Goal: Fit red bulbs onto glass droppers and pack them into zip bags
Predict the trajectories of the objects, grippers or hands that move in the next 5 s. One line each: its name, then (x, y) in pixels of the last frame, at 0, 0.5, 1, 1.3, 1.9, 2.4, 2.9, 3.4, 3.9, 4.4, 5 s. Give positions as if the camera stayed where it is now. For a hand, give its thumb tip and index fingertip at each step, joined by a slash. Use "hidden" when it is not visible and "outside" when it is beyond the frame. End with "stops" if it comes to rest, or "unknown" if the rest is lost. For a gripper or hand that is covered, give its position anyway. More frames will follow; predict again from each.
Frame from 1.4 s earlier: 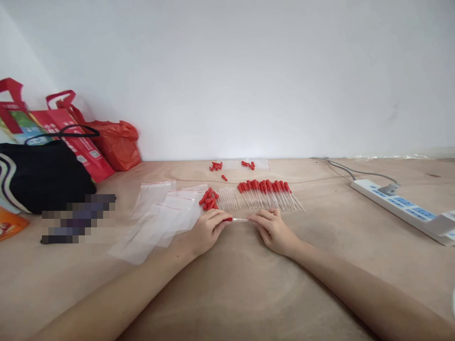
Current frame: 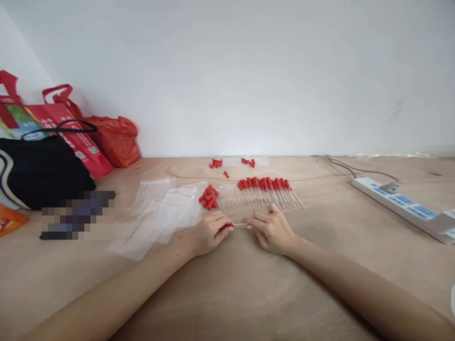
red rubber bulb: (228, 225) (229, 228) (255, 181) (254, 181) hidden hidden hidden hidden hidden hidden hidden
glass dropper tube: (241, 225) (239, 228) (256, 192) hidden hidden hidden hidden hidden hidden hidden hidden
red rubber bulb: (226, 174) (226, 174) (226, 174) (226, 174) (226, 174) (228, 173) (222, 220) (224, 219) (229, 221) (231, 225) (230, 229)
left hand: (233, 228)/(233, 231) (232, 229)/(234, 231) (225, 219)/(227, 218) (223, 211)/(220, 215) (225, 176)/(228, 173) (228, 177)/(228, 176) (223, 220)/(223, 223) (227, 220)/(228, 221) (229, 221)/(233, 224) (231, 225)/(233, 229) (233, 230)/(231, 232)
right hand: (253, 226)/(249, 229) (245, 228)/(247, 235) (256, 193)/(255, 189) (252, 190)/(253, 190) (239, 198)/(243, 199) (248, 200)/(249, 200) (257, 224)/(260, 223) (250, 217)/(253, 220) (248, 220)/(251, 223) (249, 223)/(253, 226) (249, 225)/(250, 231)

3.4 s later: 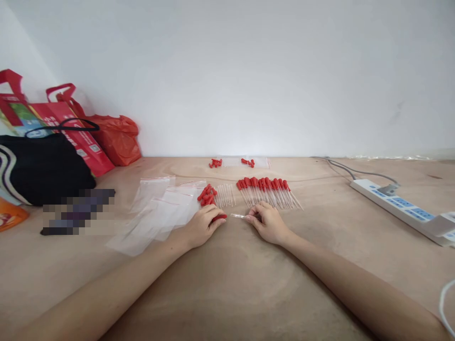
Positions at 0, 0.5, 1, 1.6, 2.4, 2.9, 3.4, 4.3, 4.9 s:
red rubber bulb: (221, 217) (226, 219) (227, 223) (226, 227) (225, 222) (264, 181) hidden hidden hidden
glass dropper tube: (240, 216) (238, 219) (239, 224) (238, 226) (234, 225) (268, 193) hidden hidden hidden
red rubber bulb: hidden hidden hidden hidden hidden hidden (205, 203) (218, 214) (230, 217)
glass dropper tube: hidden hidden hidden hidden hidden hidden hidden (236, 188) (242, 218)
left hand: (224, 219)/(225, 220) (226, 220)/(230, 222) (228, 224)/(230, 228) (229, 228)/(228, 231) (228, 223)/(230, 221) (210, 208)/(207, 199) (208, 203)/(205, 203) (219, 217)/(221, 217) (227, 218)/(233, 220)
right hand: (247, 217)/(250, 219) (245, 220)/(248, 222) (246, 222)/(250, 226) (245, 224)/(246, 230) (239, 229)/(241, 239) (264, 187)/(264, 186) (243, 192)/(245, 193) (241, 195)/(241, 197) (254, 221)/(245, 220)

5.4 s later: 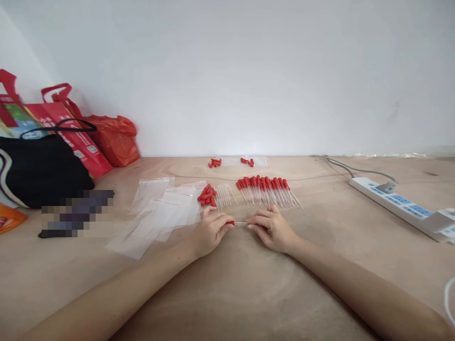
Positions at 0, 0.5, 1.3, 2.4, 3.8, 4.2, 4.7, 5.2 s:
red rubber bulb: hidden hidden hidden hidden (201, 197) (223, 207) (229, 221) (229, 220)
glass dropper tube: hidden hidden hidden hidden hidden hidden (248, 213) (242, 219)
left hand: (232, 222)/(234, 226) (235, 228)/(234, 231) (229, 224)/(230, 222) (231, 224)/(237, 225) (204, 199)/(203, 197) (216, 209)/(219, 208) (228, 221)/(230, 222) (228, 220)/(232, 223)
right hand: (251, 227)/(245, 226) (248, 227)/(247, 233) (250, 221)/(249, 224) (244, 227)/(241, 228) (233, 194)/(236, 197) (234, 193)/(237, 196) (261, 218)/(252, 215) (255, 222)/(245, 221)

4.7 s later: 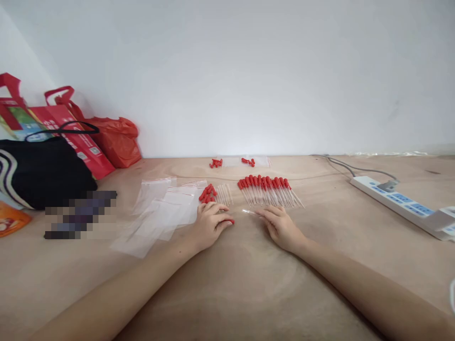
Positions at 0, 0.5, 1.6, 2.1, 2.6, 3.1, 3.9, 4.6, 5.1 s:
red rubber bulb: (231, 221) (232, 220) (230, 226) (233, 228) (278, 182) (278, 180) hidden hidden hidden
glass dropper tube: (250, 212) (244, 219) (242, 226) (241, 228) (281, 192) hidden hidden hidden hidden
red rubber bulb: hidden hidden hidden hidden hidden hidden (212, 189) (228, 223) (233, 219)
glass dropper tube: hidden hidden hidden hidden hidden hidden hidden (258, 208) (247, 219)
left hand: (230, 221)/(233, 222) (231, 220)/(234, 222) (235, 227)/(234, 231) (234, 226)/(234, 229) (218, 210)/(217, 197) (216, 208)/(212, 201) (217, 188)/(211, 192) (230, 225)/(232, 219) (233, 220)/(234, 222)
right hand: (263, 218)/(254, 215) (256, 222)/(247, 221) (250, 225)/(249, 231) (245, 224)/(246, 239) (277, 191)/(273, 193) (276, 188)/(276, 189) (228, 193)/(231, 197) (269, 217)/(259, 212) (258, 223)/(252, 223)

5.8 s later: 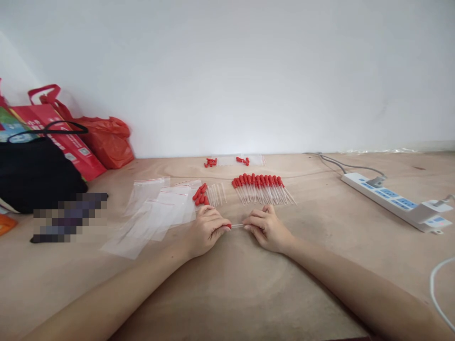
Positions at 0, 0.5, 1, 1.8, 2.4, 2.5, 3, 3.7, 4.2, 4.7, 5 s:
red rubber bulb: (227, 225) (227, 228) (223, 230) (220, 229) (222, 226) (221, 224) (247, 185) (252, 179) hidden hidden hidden
glass dropper tube: (238, 225) (238, 228) (236, 229) (234, 227) (236, 226) (234, 223) (254, 197) (254, 189) hidden hidden hidden
red rubber bulb: hidden hidden hidden hidden hidden hidden hidden hidden (200, 203) (218, 208) (223, 219)
glass dropper tube: hidden hidden hidden hidden hidden hidden hidden hidden hidden (238, 193) (255, 210)
left hand: (230, 226)/(230, 229) (231, 229)/(228, 233) (231, 230)/(229, 234) (231, 229)/(228, 232) (229, 227)/(232, 224) (228, 227)/(229, 226) (220, 221)/(213, 199) (213, 211)/(205, 202) (207, 203)/(202, 202) (211, 211)/(211, 211) (223, 222)/(225, 215)
right hand: (247, 226)/(242, 227) (246, 227)/(245, 232) (244, 229)/(242, 233) (238, 227)/(239, 233) (239, 224)/(238, 230) (239, 224)/(237, 228) (255, 199)/(253, 202) (250, 188)/(251, 187) (225, 191)/(226, 187) (243, 200)/(239, 196) (263, 217)/(256, 215)

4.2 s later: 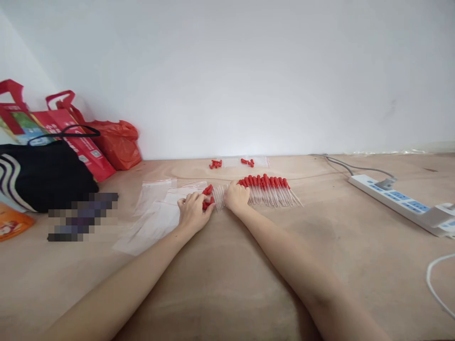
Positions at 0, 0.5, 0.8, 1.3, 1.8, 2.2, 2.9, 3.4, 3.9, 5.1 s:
red rubber bulb: (206, 204) (224, 209) (229, 219) (234, 219) (237, 222) (238, 227) (238, 227) (236, 230) (236, 226) (271, 179)
glass dropper tube: hidden (244, 194) (261, 211) (248, 219) (248, 223) (248, 226) (248, 227) (247, 229) (248, 226) (274, 189)
left hand: (213, 204)/(209, 203) (218, 211)/(217, 211) (229, 223)/(231, 216) (234, 220)/(235, 221) (237, 221)/(240, 225) (240, 226)/(241, 229) (240, 228)/(240, 232) (241, 230)/(241, 234) (240, 228)/(240, 229) (219, 211)/(218, 206)
right hand: (230, 192)/(232, 188) (249, 201)/(245, 197) (269, 218)/(262, 216) (259, 222)/(256, 223) (257, 226)/(251, 225) (257, 225)/(250, 225) (256, 227)/(252, 230) (252, 227)/(253, 234) (251, 224)/(250, 230) (274, 188)/(272, 183)

